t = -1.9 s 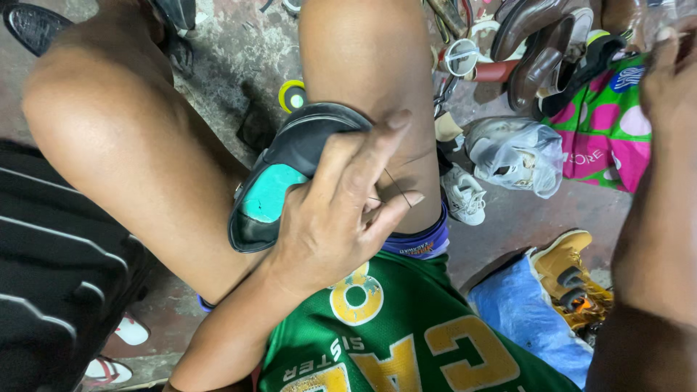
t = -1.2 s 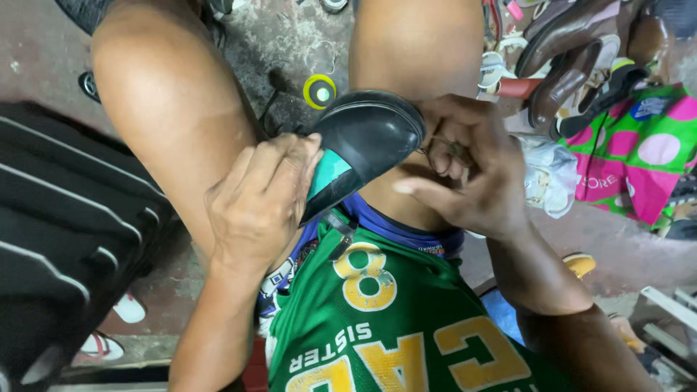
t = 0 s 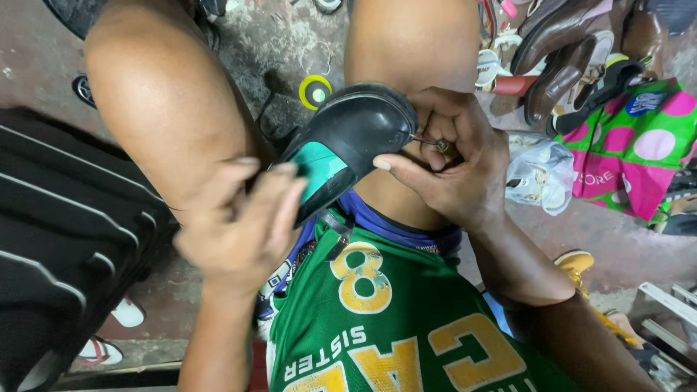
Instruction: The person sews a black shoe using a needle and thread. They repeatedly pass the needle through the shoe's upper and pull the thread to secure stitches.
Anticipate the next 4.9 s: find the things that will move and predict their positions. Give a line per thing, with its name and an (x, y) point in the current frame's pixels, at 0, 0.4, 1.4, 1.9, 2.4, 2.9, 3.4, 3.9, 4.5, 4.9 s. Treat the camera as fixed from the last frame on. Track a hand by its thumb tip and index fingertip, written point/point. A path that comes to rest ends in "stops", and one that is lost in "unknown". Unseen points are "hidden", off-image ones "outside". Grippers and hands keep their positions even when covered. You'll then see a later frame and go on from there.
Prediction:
black shoe with teal insole: (343, 147) (345, 145) (337, 144) (332, 143) (347, 131) (344, 130) (343, 126) (339, 127) (336, 128) (332, 125)
wooden-handled stitching awl: (441, 145) (445, 155) (502, 134) (433, 142) (427, 140) (422, 138) (405, 132) (406, 127) (391, 124) (405, 130)
black sewing thread: (310, 161) (188, 199) (425, 154) (437, 91) (430, 118) (441, 110) (441, 108) (176, 190) (178, 197) (183, 197)
left hand: (284, 182)/(265, 171) (305, 164)/(293, 168) (327, 171)/(319, 167) (326, 179)/(315, 187) (377, 155)/(318, 70) (366, 146)/(333, 69) (366, 148)/(327, 71) (366, 150)/(322, 79) (362, 148)/(322, 80) (365, 142)/(323, 74)
right hand: (381, 158)/(416, 102) (401, 192)/(436, 94) (456, 150)/(458, 147) (399, 131)/(412, 138) (500, 107)/(480, 100) (436, 148)/(423, 125) (431, 145)/(415, 119) (446, 146)/(423, 119) (425, 123)/(418, 118) (390, 127)/(407, 115)

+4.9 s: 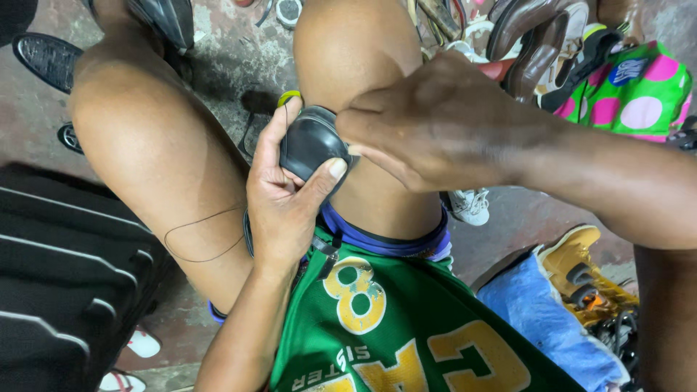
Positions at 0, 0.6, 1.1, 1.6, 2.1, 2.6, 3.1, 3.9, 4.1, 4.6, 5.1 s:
black shoe with teal insole: (308, 150) (310, 183) (320, 177) (318, 178) (321, 173) (321, 176) (321, 174) (326, 172) (330, 164) (324, 168) (318, 168)
wooden-handled stitching awl: (375, 154) (396, 161) (446, 141) (447, 146) (385, 164) (385, 174) (383, 172) (384, 175) (383, 168) (390, 161) (447, 155)
black sewing thread: (169, 234) (197, 249) (244, 198) hidden hidden hidden hidden hidden hidden hidden (386, 149)
left hand: (341, 164)/(295, 101) (85, 284)/(71, 280) (264, 209)/(242, 209) (204, 276)/(213, 273) (310, 199)/(331, 187) (323, 204)/(340, 199) (323, 203)/(340, 204) (325, 202)/(338, 205) (327, 199)/(340, 195) (327, 203)/(336, 204) (298, 213)/(311, 186)
right hand: (362, 150)/(376, 138) (412, 170)/(409, 154) (426, 152)/(420, 137) (423, 151)/(410, 142) (403, 166)/(396, 155) (415, 174)/(413, 164) (422, 166)/(421, 161) (399, 177)/(416, 162) (397, 171)/(405, 162) (420, 165)/(416, 144) (417, 154)/(475, 120)

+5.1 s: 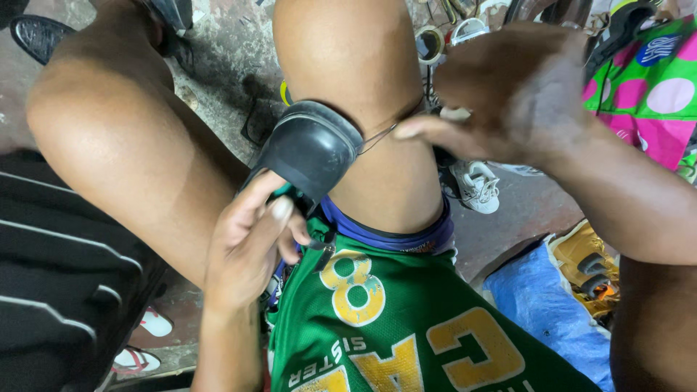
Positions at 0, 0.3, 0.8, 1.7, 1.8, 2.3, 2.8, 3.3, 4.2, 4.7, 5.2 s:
black shoe with teal insole: (305, 158) (296, 170) (322, 117) (276, 165) (274, 163) (259, 171) (310, 167) (300, 170) (308, 158) (314, 160) (290, 166)
wooden-handled stitching awl: (437, 140) (473, 135) (428, 154) (577, 9) outside (391, 172) (410, 131) (401, 135) (402, 133) (426, 159) (381, 181)
black sewing thread: (379, 135) (385, 140) (385, 141) (385, 141) (387, 142) (371, 145) (392, 140) (389, 130) (161, 247) (389, 142) (163, 235)
left hand: (286, 205)/(299, 177) (283, 218)/(252, 193) (342, 157)/(332, 136) (402, 189)/(361, 95) (401, 188)/(359, 90) (368, 190)/(342, 120) (269, 168)/(254, 160) (241, 239)/(211, 271) (279, 195)/(246, 222) (262, 191)/(255, 235) (296, 201)/(282, 228)
right hand: (406, 140)/(467, 100) (422, 158)/(479, 125) (380, 192)/(399, 141) (561, 19)/(572, 8) (617, 2)/outside (408, 149)/(395, 128) (356, 172)/(372, 96) (346, 159)/(357, 92) (348, 166)/(366, 89) (375, 202)/(380, 99) (332, 191)/(351, 186)

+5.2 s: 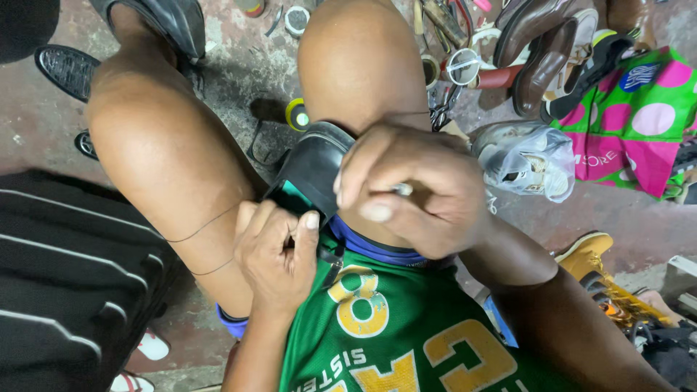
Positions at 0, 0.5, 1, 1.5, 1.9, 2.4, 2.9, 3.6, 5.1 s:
black shoe with teal insole: (308, 177) (314, 188) (329, 167) (340, 161) (341, 163) (334, 163) (336, 162) (335, 159) (322, 174)
wooden-handled stitching awl: (402, 189) (372, 182) (390, 177) (406, 172) (419, 182) (396, 175) (392, 171) hidden (452, 176)
black sewing thread: (196, 234) (205, 240) (410, 127) (427, 125) (436, 134) (422, 131) (426, 130) (439, 115) (169, 239)
left hand: (313, 210)/(298, 235) (314, 225)/(294, 260) (328, 187)/(271, 119) (365, 175)/(331, 115) (367, 182)/(339, 114) (365, 182)/(341, 118) (375, 188)/(344, 118) (356, 189)/(335, 134) (248, 227)/(254, 222)
right hand: (358, 198)/(374, 193) (335, 172)/(360, 172) (483, 98)/(455, 104) (424, 178)/(406, 162) (430, 184)/(409, 166) (431, 189)/(404, 164) (430, 182)/(406, 159) (410, 173)/(405, 165) (427, 183)/(422, 168)

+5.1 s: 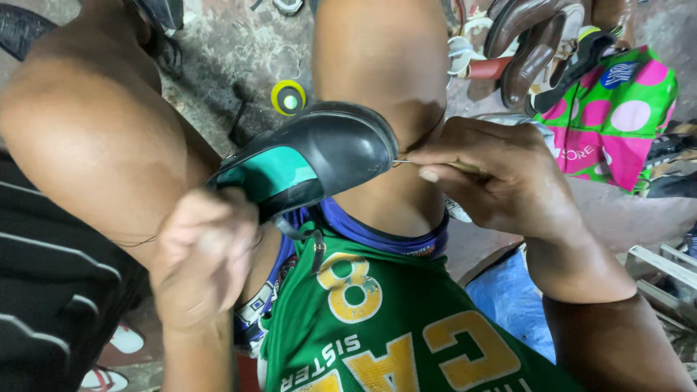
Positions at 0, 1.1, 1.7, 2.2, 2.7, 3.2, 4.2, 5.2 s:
black shoe with teal insole: (310, 163) (310, 149) (311, 147) (312, 147) (312, 162) (305, 152) (315, 157) (313, 148)
wooden-handled stitching awl: (452, 164) (385, 162) (390, 166) (419, 151) (503, 143) (452, 184) (504, 173) (490, 160)
black sewing thread: (136, 242) (153, 218) (149, 216) (158, 216) (418, 150) (435, 141) (443, 183) (406, 139)
left hand: (228, 225)/(235, 219) (321, 175)/(332, 176) (321, 178)/(330, 176) (318, 179)/(320, 181) (286, 199)/(287, 175) (404, 175)/(410, 164) (393, 207)/(400, 151) (427, 201)/(398, 90)
right hand: (425, 173)/(420, 156) (400, 168)/(407, 156) (407, 170)/(406, 156) (407, 162)/(452, 143) (440, 152)/(501, 143) (428, 220)/(455, 174) (463, 193)/(467, 188) (509, 135)/(498, 125)

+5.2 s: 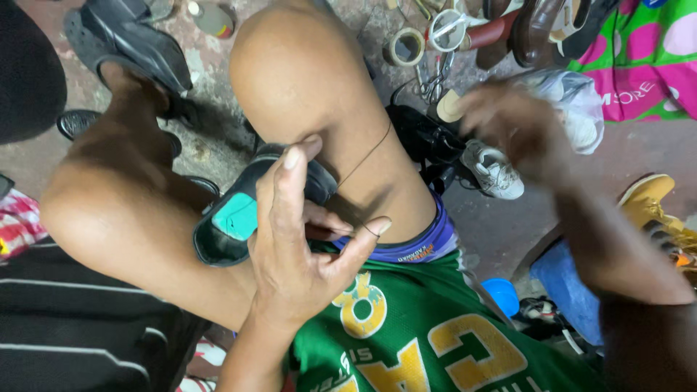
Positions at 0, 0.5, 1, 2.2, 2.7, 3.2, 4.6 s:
black shoe with teal insole: (248, 201) (276, 205) (287, 196) (285, 193) (258, 200) (271, 198) (255, 176)
wooden-handled stitching awl: (431, 166) (421, 162) (376, 182) (366, 181) (389, 199) (395, 173) (331, 199)
black sewing thread: (365, 158) (371, 171) (360, 186) (170, 288) (349, 164) (347, 188) (360, 126)
left hand: (380, 218)/(290, 143) (218, 252)/(211, 242) (259, 221)/(249, 218) (269, 211)/(256, 212) (254, 223)/(241, 234) (257, 237)/(249, 238) (241, 191)/(250, 194)
right hand: (491, 119)/(479, 110) (408, 186)/(395, 131) (330, 222)/(333, 154) (317, 209)/(324, 155) (372, 234)/(342, 143) (365, 193)/(375, 183) (302, 210)/(320, 201)

